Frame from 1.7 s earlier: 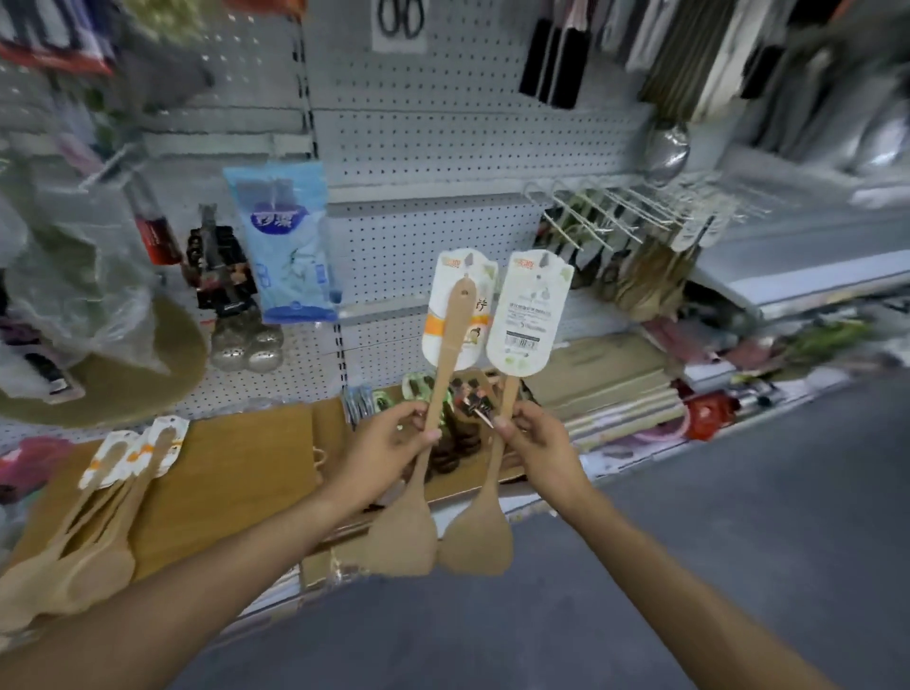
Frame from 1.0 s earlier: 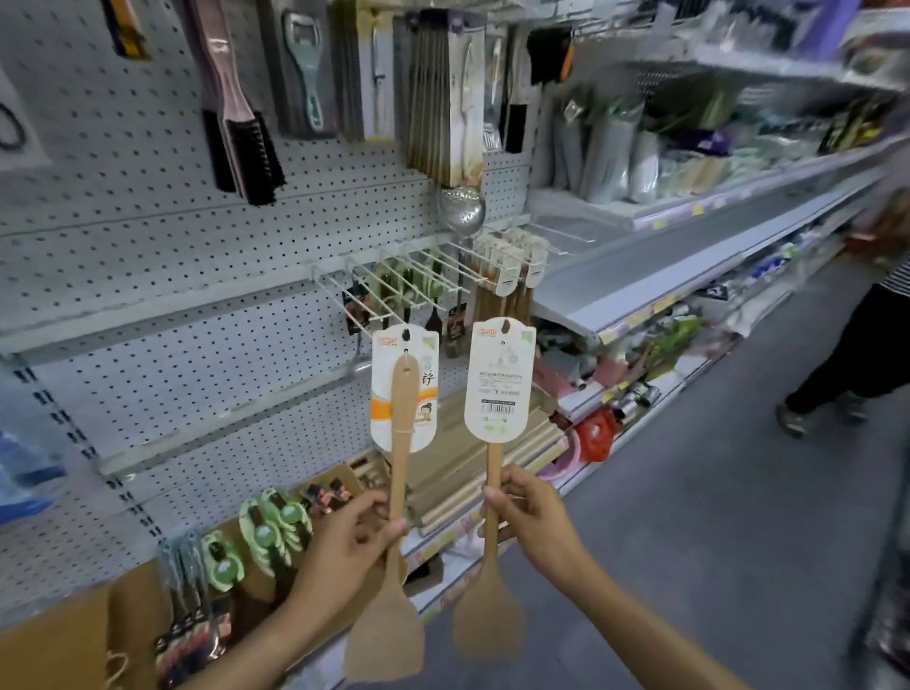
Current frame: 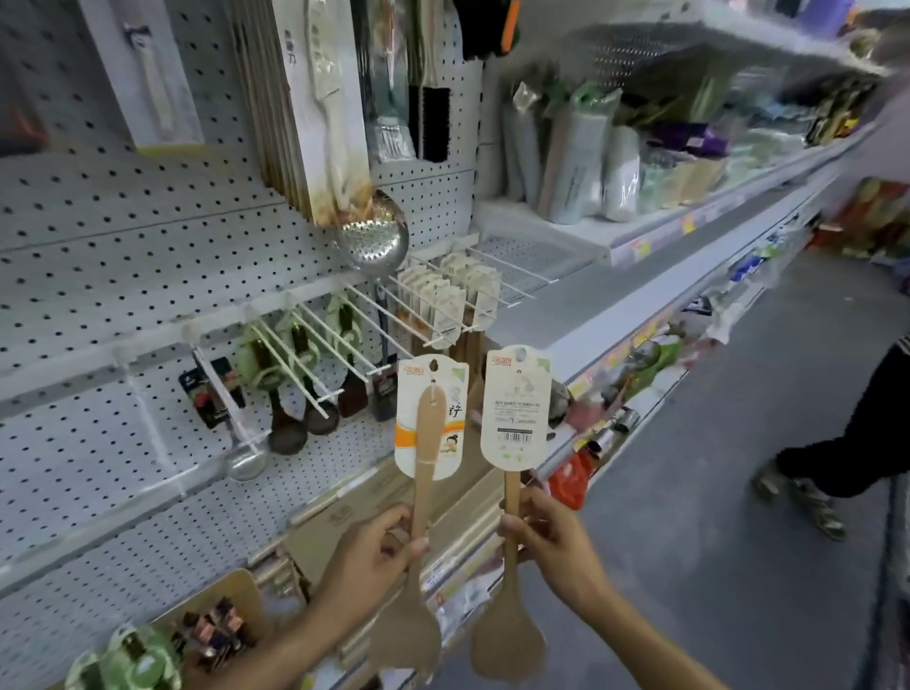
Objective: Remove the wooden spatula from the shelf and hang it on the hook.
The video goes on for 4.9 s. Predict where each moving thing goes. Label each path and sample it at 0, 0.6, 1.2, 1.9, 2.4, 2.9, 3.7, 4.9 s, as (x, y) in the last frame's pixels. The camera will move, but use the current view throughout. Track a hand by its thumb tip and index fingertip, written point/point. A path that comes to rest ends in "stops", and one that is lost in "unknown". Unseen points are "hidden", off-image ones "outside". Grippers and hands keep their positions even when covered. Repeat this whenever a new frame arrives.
wooden spatula with card label: (419, 519) (534, 465) (522, 408) (535, 379) (540, 377) (541, 378) (503, 367) (494, 332)
wooden spatula with card label: (512, 512) (574, 458) (556, 415) (526, 384) (496, 352) (488, 344) stops
left hand: (425, 540)/(428, 535) (530, 483)/(533, 484) (520, 432)/(523, 424) (535, 408)/(529, 407) (537, 405)/(534, 402) (545, 410)/(539, 405) (500, 401)/(500, 404) (458, 439)/(429, 421)
right hand: (505, 518)/(506, 517) (586, 447)/(590, 458) (562, 396)/(567, 405) (532, 365)/(535, 368) (529, 373)/(510, 347) (520, 374)/(513, 375) (483, 349)/(476, 345) (463, 412)/(432, 404)

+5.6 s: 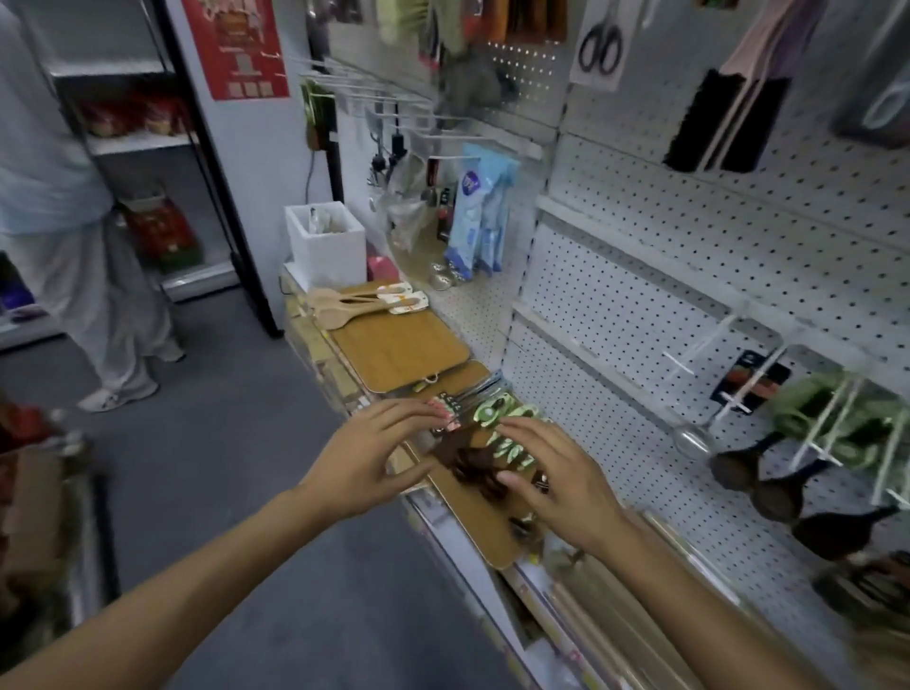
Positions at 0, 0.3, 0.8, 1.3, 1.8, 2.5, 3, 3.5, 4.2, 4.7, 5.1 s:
pale wooden spatula with card label: hidden hidden hidden hidden hidden (353, 280) (369, 307) (342, 300) (314, 254) (337, 301) (382, 381)
darker wooden spatula with card label: (370, 309) (370, 309) (370, 309) (370, 309) (370, 309) (370, 309) (371, 309) (342, 297) (315, 257) (335, 330) (362, 438)
left hand: (443, 461)/(450, 420) (363, 412)/(370, 380) (335, 300)/(339, 281) (311, 257)/(314, 247) (272, 237)/(283, 231) (341, 286)/(350, 283) (361, 312)/(362, 313) (334, 301)/(334, 304) (310, 258)/(313, 256) (332, 309)/(335, 300) (376, 383)/(386, 379)
right hand: (500, 470)/(499, 427) (411, 411)/(411, 373) (365, 307)/(362, 286) (334, 263)/(333, 248) (291, 233)/(302, 229) (350, 292)/(353, 294) (364, 308)/(361, 308) (335, 297)/(331, 299) (310, 256)/(310, 257) (333, 325)/(338, 330) (367, 437)/(369, 440)

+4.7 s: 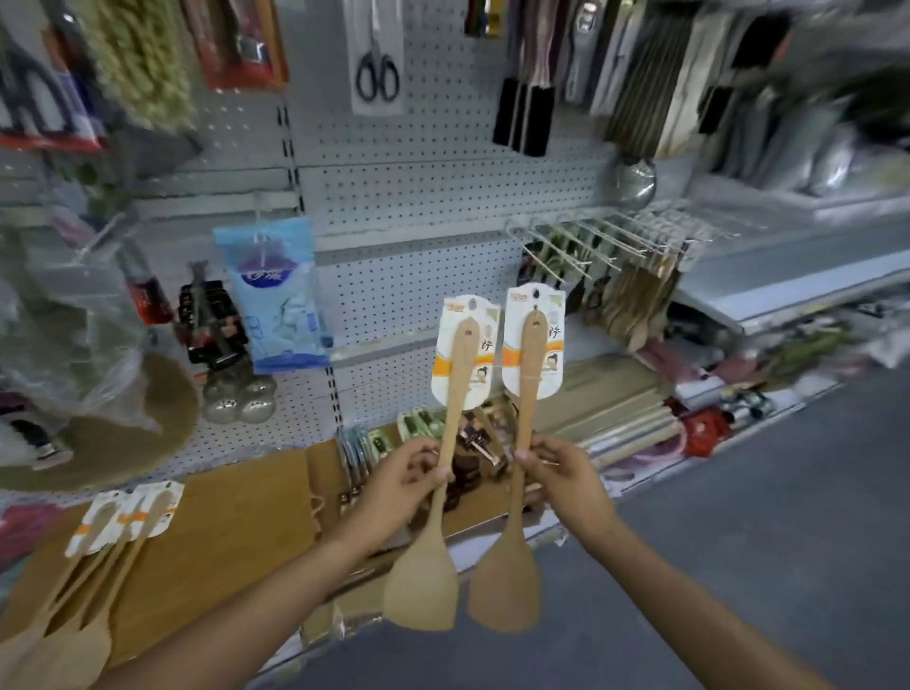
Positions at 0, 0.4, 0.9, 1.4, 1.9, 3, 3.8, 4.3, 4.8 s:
pale wooden spatula with card label: (446, 458) (568, 434) (629, 376) (663, 343) (705, 331) (711, 308) (712, 314) (720, 307) (703, 307)
darker wooden spatula with card label: (522, 455) (660, 442) (695, 395) (722, 356) (746, 340) (719, 318) (693, 289) (686, 279) (686, 279)
left hand: (449, 471)/(450, 457) (578, 437)/(578, 425) (639, 374)/(638, 371) (671, 333)/(669, 336) (715, 324)/(718, 323) (724, 304)/(723, 299) (726, 308)/(725, 307) (731, 306)/(724, 304) (716, 313)/(712, 314)
right hand: (518, 454)/(516, 455) (671, 433)/(671, 434) (704, 386)/(699, 385) (729, 340)/(725, 344) (760, 322)/(760, 325) (735, 297)/(736, 301) (726, 287)/(720, 276) (728, 272)/(719, 276) (711, 275)/(706, 273)

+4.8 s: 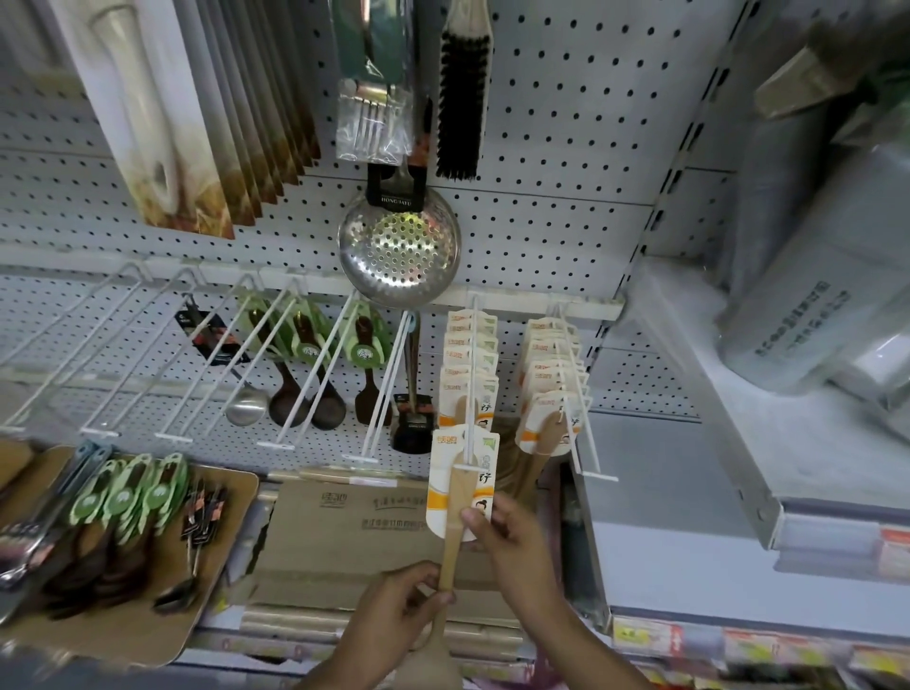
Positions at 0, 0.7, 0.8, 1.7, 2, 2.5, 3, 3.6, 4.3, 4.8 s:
pale wooden spatula with card label: (449, 562) (456, 477) (456, 467) (456, 467) hidden hidden hidden hidden hidden hidden
left hand: (451, 595)/(450, 591) (433, 543)/(435, 503) (422, 542)/(426, 504) outside/(44, 651) outside outside outside outside outside outside
right hand: (466, 511)/(460, 499) (477, 473)/(488, 462) (479, 493)/(484, 478) (144, 651)/(118, 606) outside outside outside outside outside outside

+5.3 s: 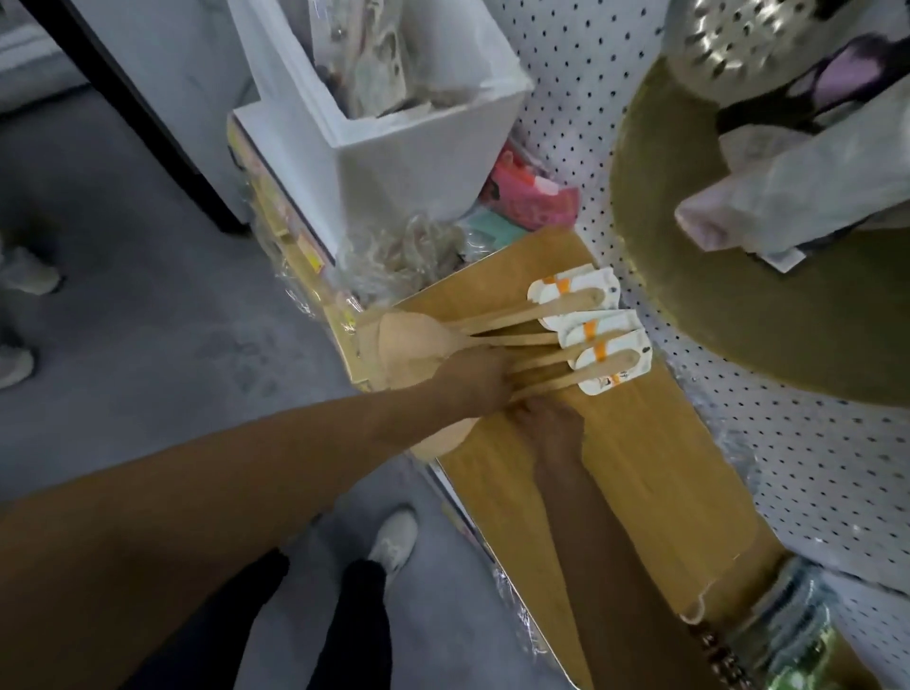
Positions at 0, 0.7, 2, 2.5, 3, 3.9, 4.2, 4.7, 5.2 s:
wooden spatula with orange-striped label: (523, 366) (543, 479) hidden hidden hidden hidden hidden hidden hidden
wooden spatula with orange-striped label: (526, 393) (546, 514) hidden hidden hidden hidden hidden hidden hidden
left hand: (518, 386)/(499, 386) (535, 486)/(532, 485) unknown
right hand: (530, 401)/(520, 400) (553, 505)/(540, 494) unknown

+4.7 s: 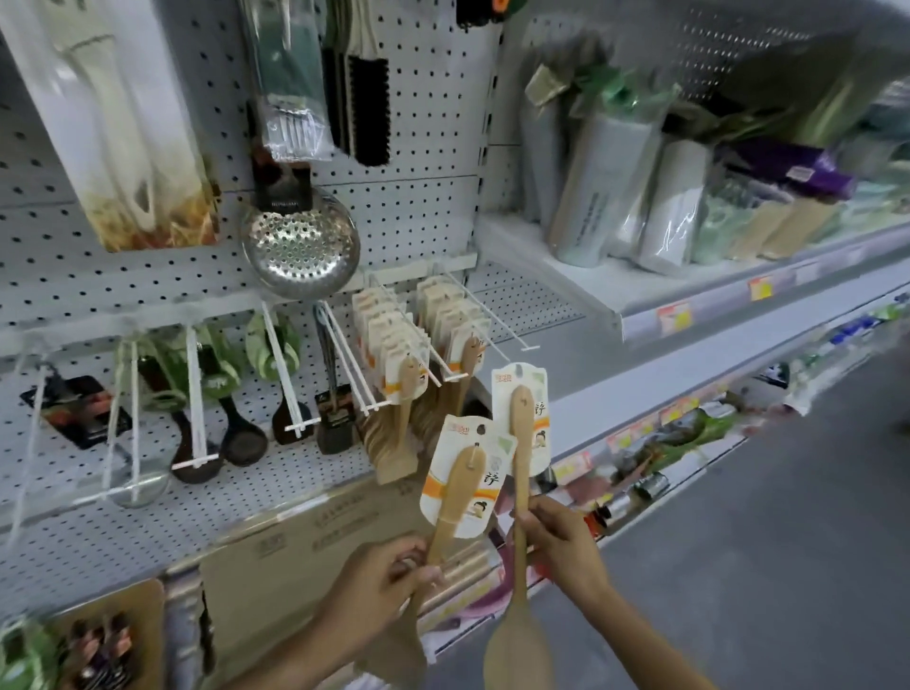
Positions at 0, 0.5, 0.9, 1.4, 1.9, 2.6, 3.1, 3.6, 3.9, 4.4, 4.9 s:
wooden spatula with orange-striped label: (431, 562) (444, 523) (453, 503) (474, 500) (462, 495) (446, 465) (423, 413) (423, 413) (423, 413) hidden hidden
wooden spatula with orange-striped label: (520, 529) (508, 488) (496, 446) (472, 393) (472, 393) (472, 393) (472, 393) (472, 393) (472, 393) hidden hidden
left hand: (440, 572)/(437, 570) (447, 537)/(447, 538) (454, 516)/(451, 520) (475, 514)/(474, 515) (465, 527)/(468, 519) (447, 488)/(451, 481) (422, 489)/(412, 467) (375, 508)/(360, 479) (320, 564)/(291, 528) outside unknown
right hand: (517, 511)/(521, 531) (510, 474)/(509, 488) (496, 433)/(496, 443) (469, 479)/(463, 474) (457, 461)/(449, 457) (439, 427)/(430, 418) (440, 432)/(439, 416) (419, 458)/(393, 441) (358, 513)/(319, 487) outside unknown

